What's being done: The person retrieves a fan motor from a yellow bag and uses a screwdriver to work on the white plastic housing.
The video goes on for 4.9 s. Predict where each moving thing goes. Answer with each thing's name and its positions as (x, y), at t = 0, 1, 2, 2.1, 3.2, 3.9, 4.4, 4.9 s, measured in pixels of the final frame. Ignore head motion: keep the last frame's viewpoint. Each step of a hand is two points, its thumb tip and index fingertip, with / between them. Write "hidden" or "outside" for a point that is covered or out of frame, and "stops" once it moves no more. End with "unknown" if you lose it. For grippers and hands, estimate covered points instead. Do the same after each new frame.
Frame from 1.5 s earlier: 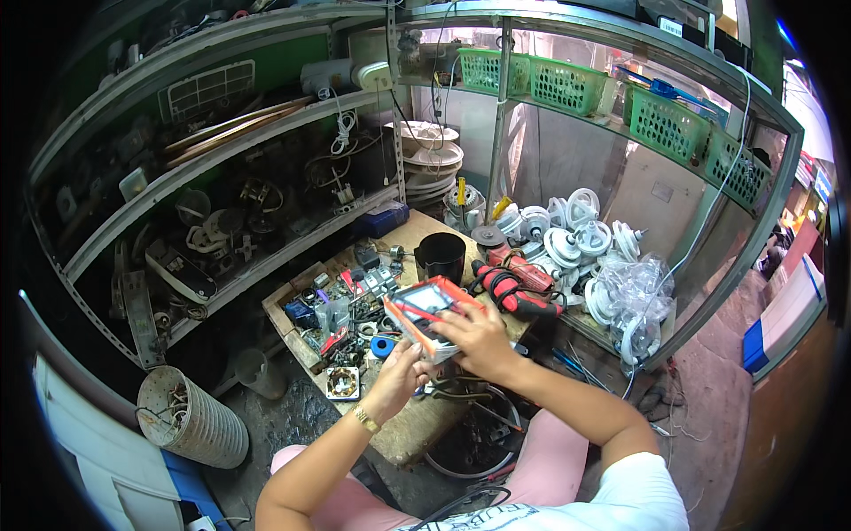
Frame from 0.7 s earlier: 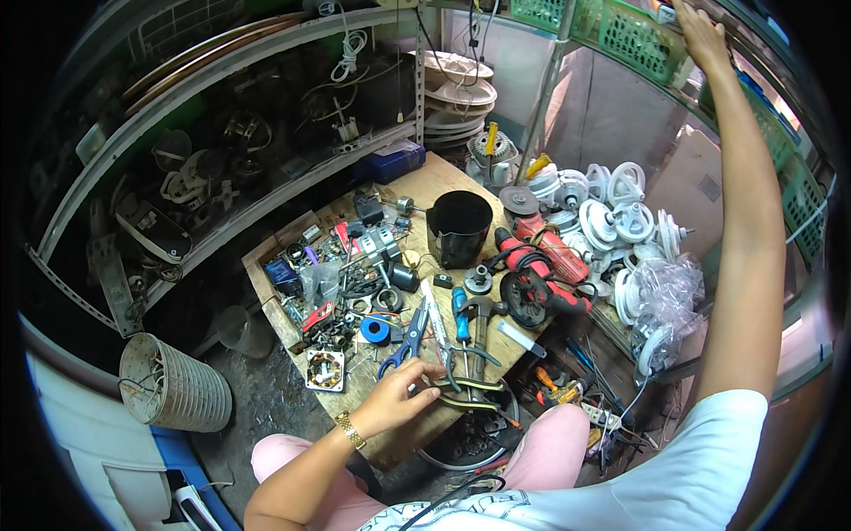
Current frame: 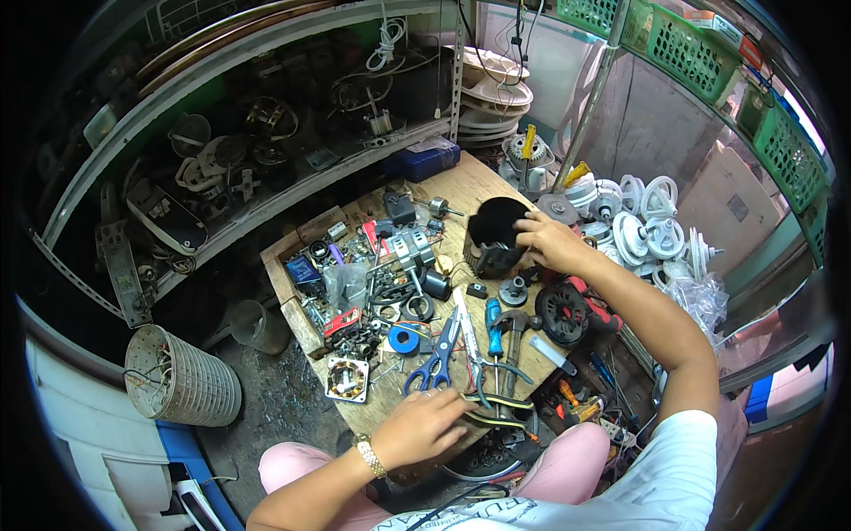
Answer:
black cylindrical housing: (497, 238) (462, 162) stops
silver fan motor with shaft: (410, 250) (410, 250) (494, 196) stops
black oil bottle: (399, 208) (399, 208) (399, 208) (399, 208) (394, 199) (290, 249) (332, 244) (340, 220)
dark blue oil bottle: (303, 273) (303, 273) (303, 273) (303, 273) (308, 266) (250, 243) (285, 243) (317, 251)
left hand: (465, 431)/(473, 407) (449, 441)/(454, 422) (449, 441)/(455, 423) (450, 441)/(457, 422) (308, 275)/(315, 250) (258, 243)/(237, 236) (292, 243)/(271, 230) (318, 247)/(306, 232)
right hand: (528, 262)/(520, 245) (441, 201)/(441, 182) (485, 200)/(483, 178) (491, 200)/(490, 177) (396, 207)/(410, 178) (291, 265)/(297, 231) (337, 256)/(347, 226) (342, 222)/(357, 205)

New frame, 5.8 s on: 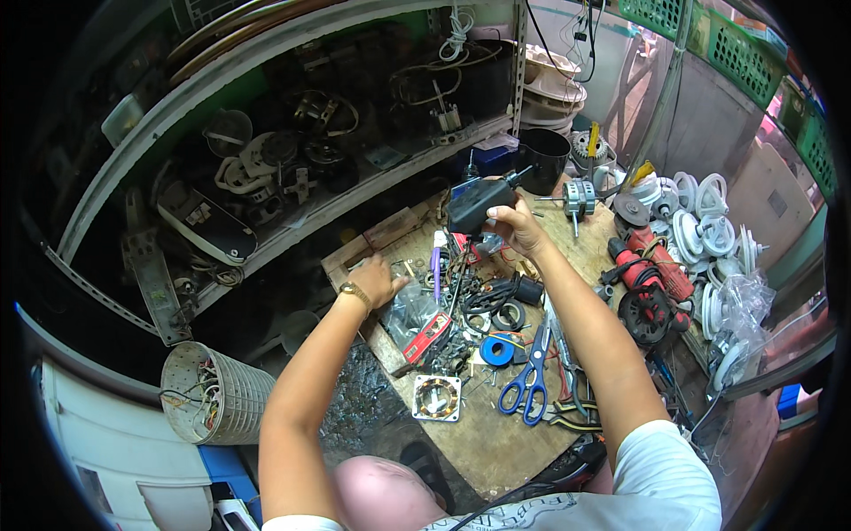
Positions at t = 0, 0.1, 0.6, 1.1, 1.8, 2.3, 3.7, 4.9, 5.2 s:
black oil bottle: (480, 206) (477, 206) (391, 227) (396, 235) stops
square stator with copper coils: (436, 398) (436, 398) (436, 398) (436, 398) (436, 398) (436, 398) (485, 426) (510, 466) (510, 466)
long steel shaft: (460, 279) (460, 279) (460, 279) (462, 275) (464, 269) (467, 235) (606, 404) (562, 437) (510, 414)
large clear parts bag with red label: (415, 320) (415, 320) (415, 320) (415, 320) (392, 298) hidden (411, 312) stops
small white piece: hidden hidden hidden hidden hidden hidden hidden (450, 367) (393, 358)
left hand: (409, 276)/(390, 252) (397, 288)/(376, 278) (387, 245)/(379, 222) (371, 264)/(357, 241) (450, 298)/(442, 291) (431, 251)/(427, 245) (476, 444)/(479, 397) (450, 374)/(446, 359) (408, 366)/(406, 353)
right hand: (492, 210)/(485, 183) (485, 213)/(479, 185) (393, 239)/(387, 205) (396, 246)/(415, 214) (488, 259)/(474, 243) (496, 222)/(492, 195) (591, 404)/(591, 387) (556, 446)/(560, 420) (504, 413)/(503, 404)

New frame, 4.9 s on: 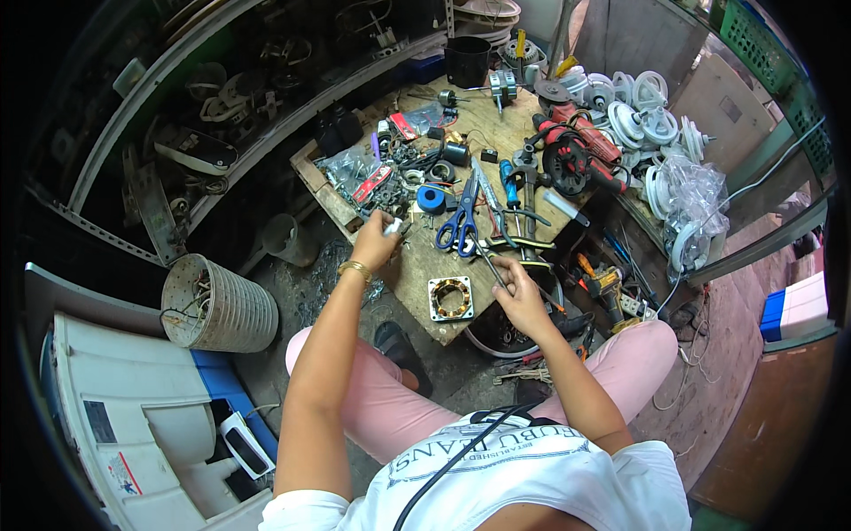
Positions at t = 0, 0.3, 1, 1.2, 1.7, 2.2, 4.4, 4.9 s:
square stator with copper coils: (451, 299) (451, 299) (451, 299) (451, 299) (452, 302) (452, 298) (482, 111) (472, 110)
long steel shaft: (491, 265) (431, 229) (417, 212) (436, 218) (468, 276) hidden (502, 136) (445, 219)
small white piece: (394, 227) (345, 224) (378, 234) (390, 233) (438, 289) (411, 247) hidden hidden
left hand: (395, 232)/(390, 220) (358, 229)/(356, 220) (387, 237)/(382, 230) (408, 238)/(401, 230) (439, 299)/(443, 287) (422, 248)/(421, 243) (473, 106)/(474, 100) (433, 182)/(453, 181)
right hand: (496, 288)/(495, 262) (436, 249)/(435, 241) (411, 238)/(410, 228) (429, 258)/(428, 247) (460, 300)/(463, 286) (476, 293)/(476, 265) (519, 158)/(509, 129) (456, 186)/(448, 141)

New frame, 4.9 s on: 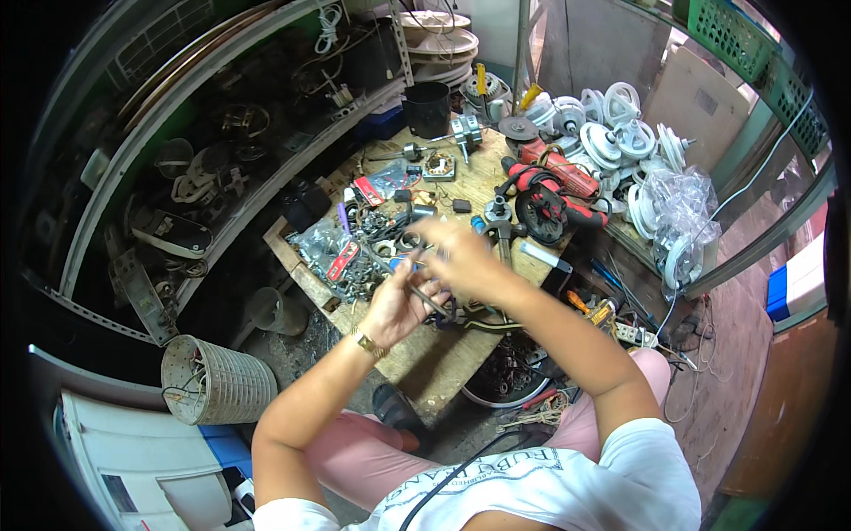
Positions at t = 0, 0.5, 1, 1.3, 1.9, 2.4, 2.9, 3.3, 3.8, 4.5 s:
black round vented cover: (543, 214) (520, 144) (419, 89) (424, 94) stops
long steel shaft: (423, 295) (338, 295) (313, 269) (339, 272) hidden hidden hidden hidden hidden hidden
blue-handled scissors: (439, 284) (439, 284) (439, 284) (439, 284) (439, 284) (450, 277) (384, 227) (395, 200) (383, 193) (383, 193)
silver and red utility knife: (468, 256) (468, 256) (468, 256) (468, 256) (464, 242) (432, 161) (445, 192) stops
yellow and black pliers: (487, 319) (487, 319) (487, 319) (487, 319) (487, 319) (487, 319) (487, 319) (487, 319) (487, 319) (466, 276)
black cylindrical capacitor: (422, 212) (422, 212) (422, 212) (422, 212) (422, 212) (422, 212) (417, 213) (403, 179) (391, 177) (391, 177)
left hand: (406, 259)/(426, 253) (335, 289)/(340, 279) (321, 268)/(326, 254) (339, 266)/(344, 254) (381, 196)/(372, 189) (460, 267)/(443, 249) (367, 198)/(356, 194) (404, 217)/(395, 189) (418, 235)/(422, 228) unknown
right hand: (429, 261)/(413, 216) (540, 132)/(538, 112) (437, 89)/(434, 70) (438, 97)/(439, 77) (467, 270)/(480, 240) (451, 170)/(445, 157) (433, 229)/(408, 201) (422, 185)/(413, 168) (532, 245)/(531, 221) (467, 298)/(468, 270)

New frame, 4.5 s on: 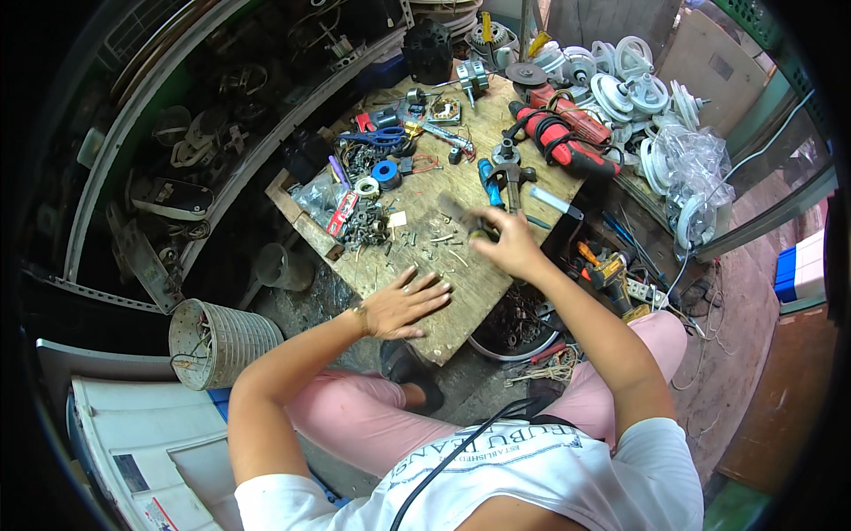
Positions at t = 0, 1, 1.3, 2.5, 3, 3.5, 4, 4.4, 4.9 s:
yellow and black pliers: (469, 220) (562, 263) (561, 263) (447, 277) (415, 261) (432, 253) (426, 265) (435, 266) (433, 261)
blue-handled screwdriver: (489, 183) (489, 183) (489, 183) (489, 183) (464, 183) (594, 237) stops
claw hammer: (512, 187) (512, 187) (512, 187) (512, 187) (569, 208) (612, 227) hidden hidden hidden
white plastic blade case: (555, 202) (555, 202) (555, 202) (555, 202) (555, 202) (555, 202) (555, 202) (549, 204) outside
right hand: (472, 244)/(472, 214) (561, 261)/(562, 235) (560, 262)/(560, 236) (493, 220)/(511, 197) (469, 203)/(497, 167) (610, 253)/(610, 224) (609, 229)/(614, 228) (562, 214)/(563, 211) outside

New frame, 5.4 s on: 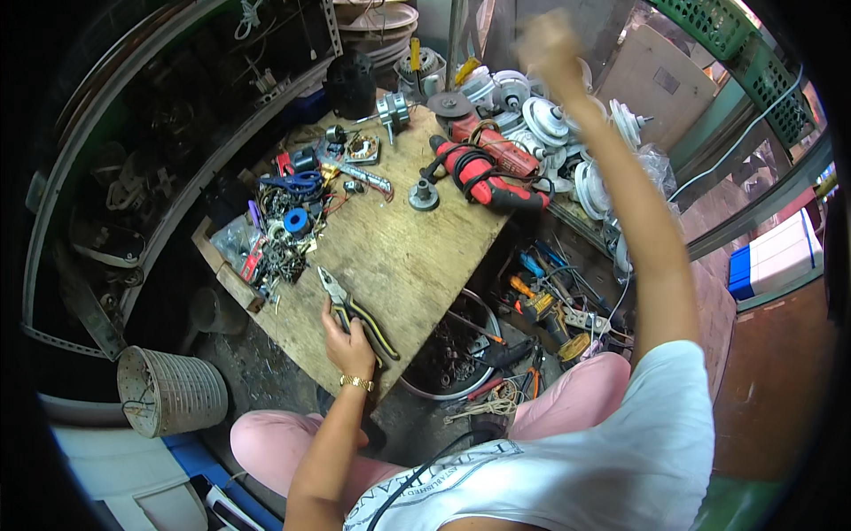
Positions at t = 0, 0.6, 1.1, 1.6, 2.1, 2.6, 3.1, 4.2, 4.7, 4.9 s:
yellow and black pliers: (352, 311) (354, 307) (420, 304) (562, 261) hidden hidden hidden hidden hidden hidden
round metal hub: (423, 196) (529, 282) (522, 301) (522, 301) hidden hidden hidden hidden hidden hidden
left hand: (356, 320)/(329, 299) (354, 315)/(328, 293) (421, 317)/(401, 290) (469, 345)/(471, 319) (410, 277)/(421, 250) (326, 15)/(345, 7) unknown
right hand: (515, 56)/(515, 41) (534, 282)/(526, 269) (424, 332)/(435, 288) (548, 294)/(553, 273) (530, 288)/(534, 272) (376, 176)/(389, 170) unknown

